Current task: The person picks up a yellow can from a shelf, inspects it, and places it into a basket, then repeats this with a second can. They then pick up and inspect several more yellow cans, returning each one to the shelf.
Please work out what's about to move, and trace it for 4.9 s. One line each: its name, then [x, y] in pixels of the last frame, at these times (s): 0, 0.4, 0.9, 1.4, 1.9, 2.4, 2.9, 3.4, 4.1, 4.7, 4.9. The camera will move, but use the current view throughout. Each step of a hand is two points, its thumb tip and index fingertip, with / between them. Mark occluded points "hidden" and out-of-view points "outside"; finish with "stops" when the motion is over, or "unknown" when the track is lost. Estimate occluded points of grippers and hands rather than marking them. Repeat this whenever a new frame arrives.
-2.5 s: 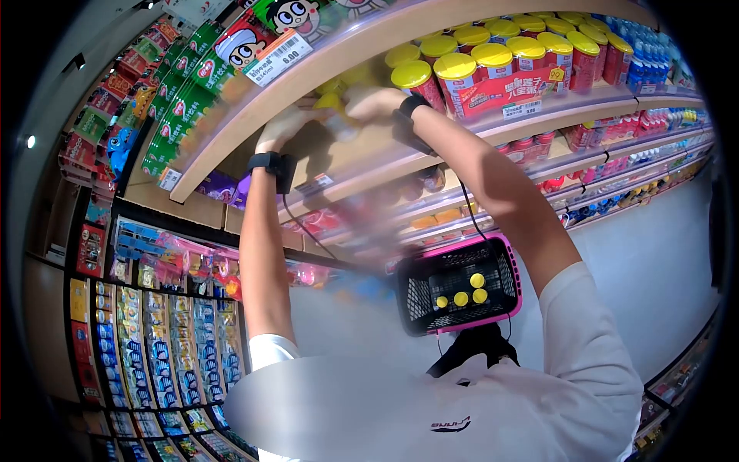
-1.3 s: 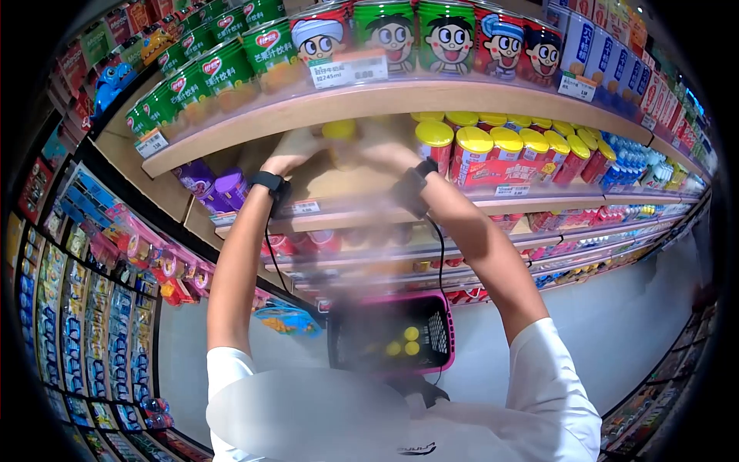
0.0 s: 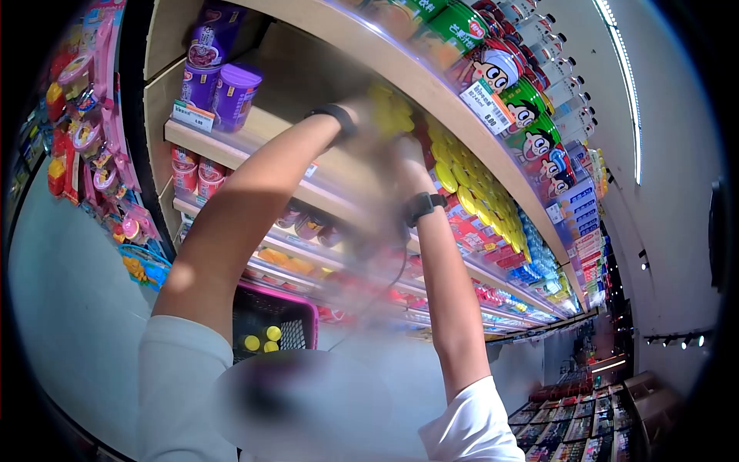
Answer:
yellow porridge can: [373, 118] [368, 133] [370, 127] stops
yellow porridge can: [252, 343] [252, 343] [252, 343] [252, 343] [252, 343] [259, 342] [258, 343] [277, 337] [311, 333] [323, 335] [305, 344]
left hand: [366, 140]/[370, 119] [367, 137]/[368, 119] [367, 161]/[366, 124] [241, 353]/[236, 348] [257, 354]/[245, 342] [259, 354]/[253, 335] [258, 351]/[252, 336] [284, 351]/[278, 330] [285, 343]/[296, 312] [261, 378]/[283, 300] [295, 383]/[298, 307]
right hand: [381, 144]/[385, 140] [386, 161]/[386, 150] [389, 227]/[386, 213] [324, 373]/[319, 370] [273, 361]/[272, 361] [263, 356]/[261, 355] [264, 351]/[272, 343] [270, 350]/[281, 332] [296, 350]/[317, 311] [341, 344]/[327, 302] [311, 370]/[317, 322]

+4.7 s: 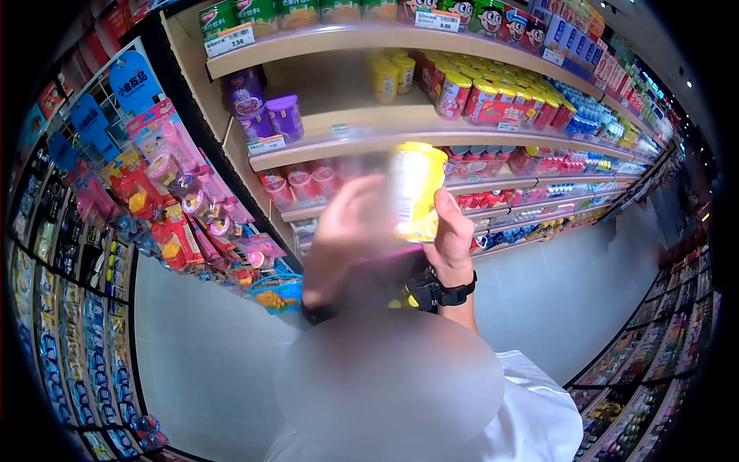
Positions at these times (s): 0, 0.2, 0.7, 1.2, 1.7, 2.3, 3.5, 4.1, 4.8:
yellow porridge can: [417, 192] [410, 205] [418, 213] [409, 211] [394, 158] [363, 94] [348, 80] [359, 87] [359, 87]
left hand: [389, 220]/[385, 183] [417, 236]/[397, 189] [418, 230]/[420, 197] [403, 219]/[414, 197] [403, 173]/[396, 144] [375, 104]/[361, 91] [349, 97]/[344, 89] [394, 156]/[368, 124] [410, 307]/[405, 305]
right hand: [432, 195]/[412, 178] [417, 209]/[410, 187] [437, 227]/[438, 190] [428, 236]/[436, 194] [418, 171]/[410, 145] [383, 95]/[373, 98] [350, 74]/[342, 79] [493, 134]/[474, 137] [466, 270]/[460, 269]

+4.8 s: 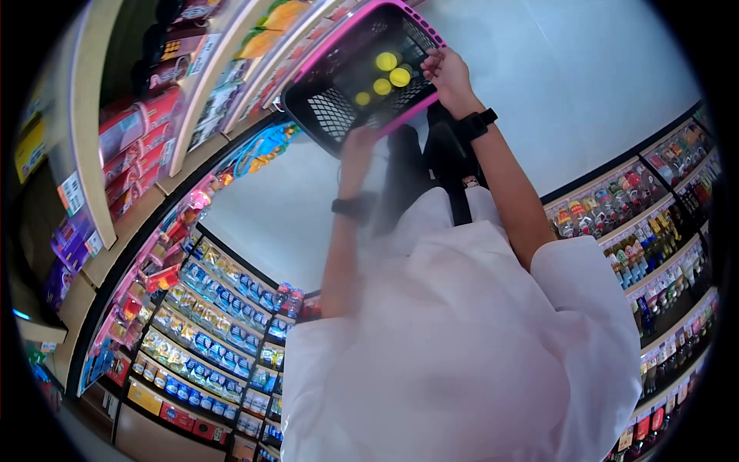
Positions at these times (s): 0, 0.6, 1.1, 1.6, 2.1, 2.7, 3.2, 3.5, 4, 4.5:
yellow porridge can: [400, 76] [400, 76] [399, 77] [400, 75] [400, 78] [395, 91] [365, 147] [260, 332] outside outside
left hand: [373, 135]/[369, 129] [425, 85]/[421, 85] [413, 81]/[410, 82] [409, 76]/[392, 67] [408, 76]/[390, 67] [387, 81]/[378, 80] [320, 143]/[308, 80] [178, 383]/[147, 242] [285, 438]/[175, 461] [256, 454]/[184, 454]
right hand: [439, 50]/[427, 51] [422, 48]/[420, 53] [416, 52]/[407, 57] [409, 67]/[410, 68] [401, 64]/[400, 72] [395, 75]/[397, 82] [360, 146]/[333, 156] [236, 347]/[221, 319] outside outside/[196, 430]

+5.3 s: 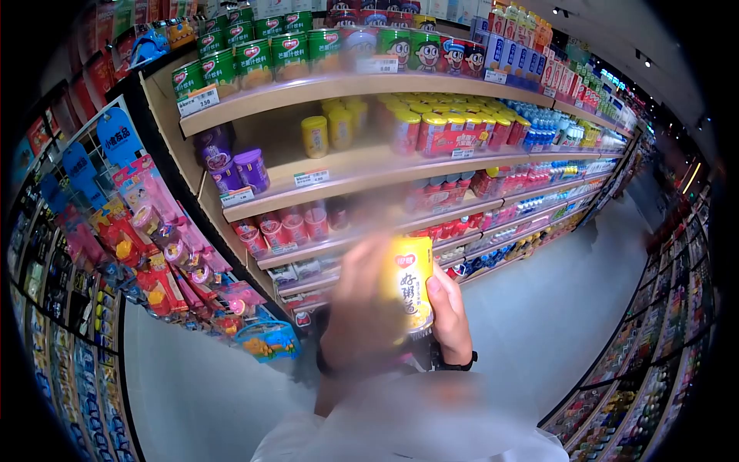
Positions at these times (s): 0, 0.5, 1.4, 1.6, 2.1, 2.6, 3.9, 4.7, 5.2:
yellow porridge can: [406, 284] [393, 274] hidden hidden hidden [410, 272] [408, 281] [464, 281] [460, 282]
left hand: [407, 297]/[382, 238] [400, 289]/[377, 239] [414, 304]/[364, 231] [411, 301]/[372, 236] [420, 295]/[390, 238] [395, 297]/[378, 247] [402, 326]/[393, 275] [471, 330]/[461, 301] [463, 308]/[432, 257]
right hand: [424, 281]/[408, 253] [400, 296]/[404, 249] [415, 288]/[383, 262] [402, 297]/[393, 249] [410, 300]/[414, 240] [393, 312]/[427, 244] [429, 314]/[425, 249] [504, 277]/[461, 239] [474, 278]/[441, 243]

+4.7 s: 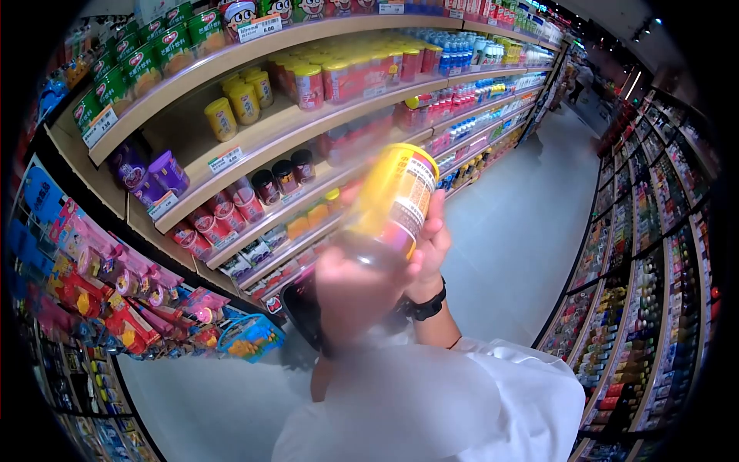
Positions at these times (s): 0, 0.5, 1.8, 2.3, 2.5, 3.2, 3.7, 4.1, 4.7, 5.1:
yellow porridge can: [390, 208] [385, 210] [318, 169] [259, 145] [235, 132] [197, 121] [186, 119] [187, 120] hidden hidden
left hand: [414, 259]/[394, 230] [396, 236]/[349, 193] [299, 198]/[316, 172] [280, 162]/[248, 147] [256, 143]/[221, 135] [215, 127]/[184, 126] [199, 108]/[173, 118] [202, 107]/[184, 112] [202, 106]/[189, 103] [198, 108]/[202, 112]
right hand: [434, 192]/[375, 164] [398, 200]/[354, 175] [367, 175]/[341, 151] [293, 171]/[297, 148] [264, 150]/[270, 134] [197, 125]/[208, 108] [222, 107]/[224, 87] [218, 118]/[222, 95] stops

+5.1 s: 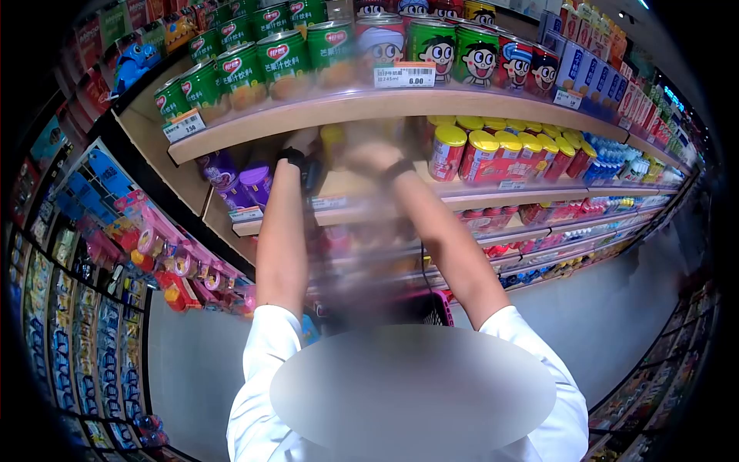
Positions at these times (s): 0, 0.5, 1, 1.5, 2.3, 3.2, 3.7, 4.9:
yellow porridge can: [413, 331] [413, 331] [413, 331] [413, 331] [413, 331] [413, 334] [406, 334] [435, 353]
left hand: [320, 114]/[324, 118] [323, 110]/[334, 115] [318, 123]/[312, 118] [345, 308]/[351, 307] [382, 363]/[380, 365] [415, 336]/[418, 324] [414, 340]/[407, 328] [434, 380]/[397, 314]
right hand: [340, 152]/[342, 124] [333, 146]/[339, 119] [378, 166]/[383, 154] [481, 332]/[476, 327] [410, 346]/[419, 343] [416, 346]/[407, 345] [420, 336]/[413, 334] [498, 368]/[450, 355]

